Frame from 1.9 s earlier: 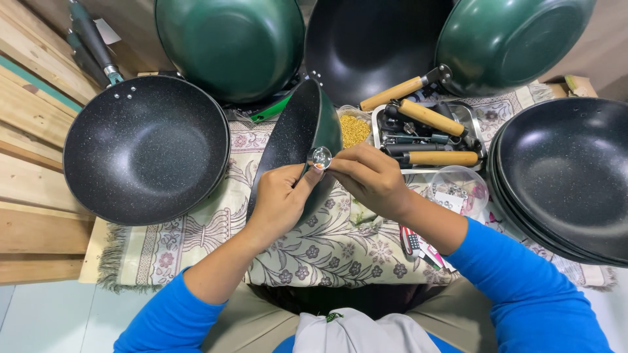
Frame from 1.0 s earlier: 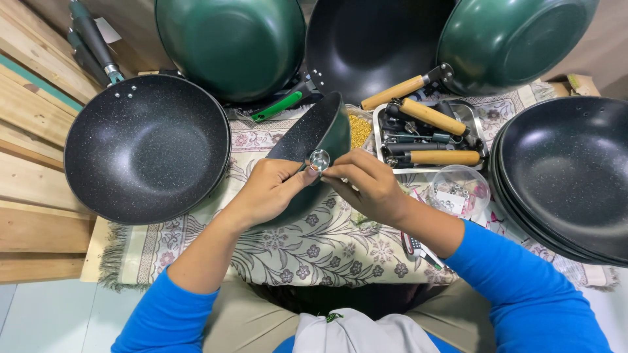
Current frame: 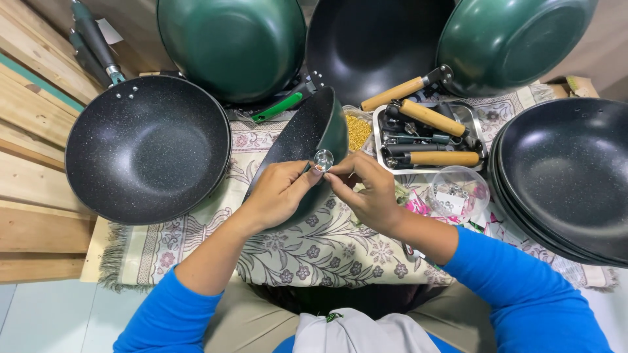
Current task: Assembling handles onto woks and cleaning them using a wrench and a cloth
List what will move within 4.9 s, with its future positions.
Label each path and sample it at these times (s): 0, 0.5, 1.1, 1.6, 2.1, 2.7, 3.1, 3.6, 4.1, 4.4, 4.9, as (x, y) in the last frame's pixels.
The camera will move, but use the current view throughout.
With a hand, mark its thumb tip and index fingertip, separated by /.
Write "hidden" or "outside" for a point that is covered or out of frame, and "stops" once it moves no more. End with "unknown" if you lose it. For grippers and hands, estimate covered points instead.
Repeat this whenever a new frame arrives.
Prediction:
green wok with speckled black interior and metal handle socket: (299, 149) (300, 148) (299, 148) (299, 150) (298, 148) (298, 148) (304, 164) (307, 181) (304, 183) stops
left hand: (318, 166)/(315, 188) (315, 166)/(312, 189) (314, 167)/(314, 189) (318, 169)/(321, 188) (314, 166)/(322, 183) (320, 165)/(329, 180) (354, 192)/(357, 187) (369, 226)/(373, 209) (386, 217)/(381, 196) (429, 192)/(425, 181) (440, 190)/(437, 186)
right hand: (328, 175)/(331, 169) (326, 172)/(326, 170) (336, 169)/(329, 171) (330, 173)/(334, 171) (329, 170)/(330, 167) (331, 169)/(337, 165) (352, 144)/(363, 156) (373, 172)/(383, 176) (386, 163)/(392, 166) (436, 173)/(438, 173) (448, 182)/(445, 189)

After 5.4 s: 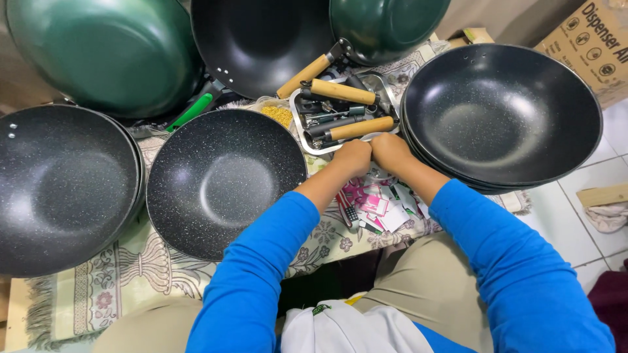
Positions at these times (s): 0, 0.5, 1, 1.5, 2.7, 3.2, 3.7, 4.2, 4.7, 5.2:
left hand: (363, 161)/(362, 159) (357, 149)/(359, 147) (287, 147)/(300, 153) (279, 154)/(286, 155) (296, 172)/(297, 173) (295, 180)/(298, 170) (295, 180)/(297, 165) (304, 164)/(309, 143) (361, 155)/(360, 155) (360, 167)/(359, 160)
right hand: (376, 148)/(378, 153) (368, 147)/(376, 145) (290, 154)/(288, 148) (279, 160)/(276, 154) (305, 166)/(309, 171) (306, 163)/(310, 170) (301, 152)/(308, 164) (342, 129)/(343, 126) (366, 148)/(370, 150) (367, 144)/(370, 148)

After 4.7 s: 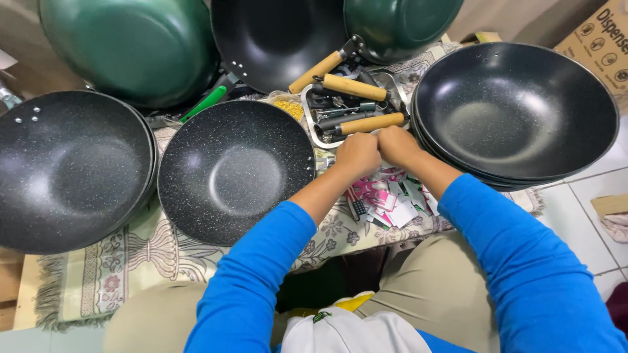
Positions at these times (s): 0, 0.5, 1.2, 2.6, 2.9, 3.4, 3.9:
green wok with speckled black interior and metal handle socket: (237, 173) (237, 173) (237, 173) (238, 171) (239, 171) (237, 159) (233, 155)
left hand: (375, 152)/(373, 153) (373, 165)/(372, 159) (317, 142)/(321, 142) (325, 195)/(307, 157) (316, 191)/(310, 157) (296, 167)/(295, 126) (290, 172)/(292, 123)
right hand: (379, 147)/(383, 149) (380, 144)/(383, 147) (326, 134)/(331, 131) (324, 136)/(323, 130) (320, 143)/(321, 132) (308, 122)/(311, 107) (294, 126)/(297, 110)

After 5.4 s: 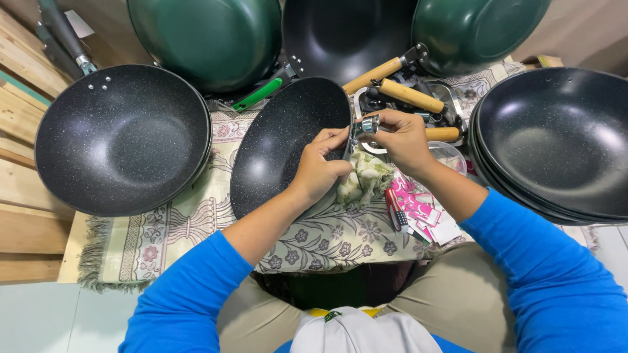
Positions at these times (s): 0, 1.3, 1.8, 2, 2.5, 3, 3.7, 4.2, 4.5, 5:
right hand: (356, 133)/(359, 123) (360, 131)/(363, 128) (362, 128)/(362, 119) (364, 130)/(362, 120) (363, 132)/(362, 118) (365, 129)/(363, 121) (368, 130)/(365, 129) (367, 130)/(369, 130) (367, 131)/(368, 129) (365, 131)/(365, 127)

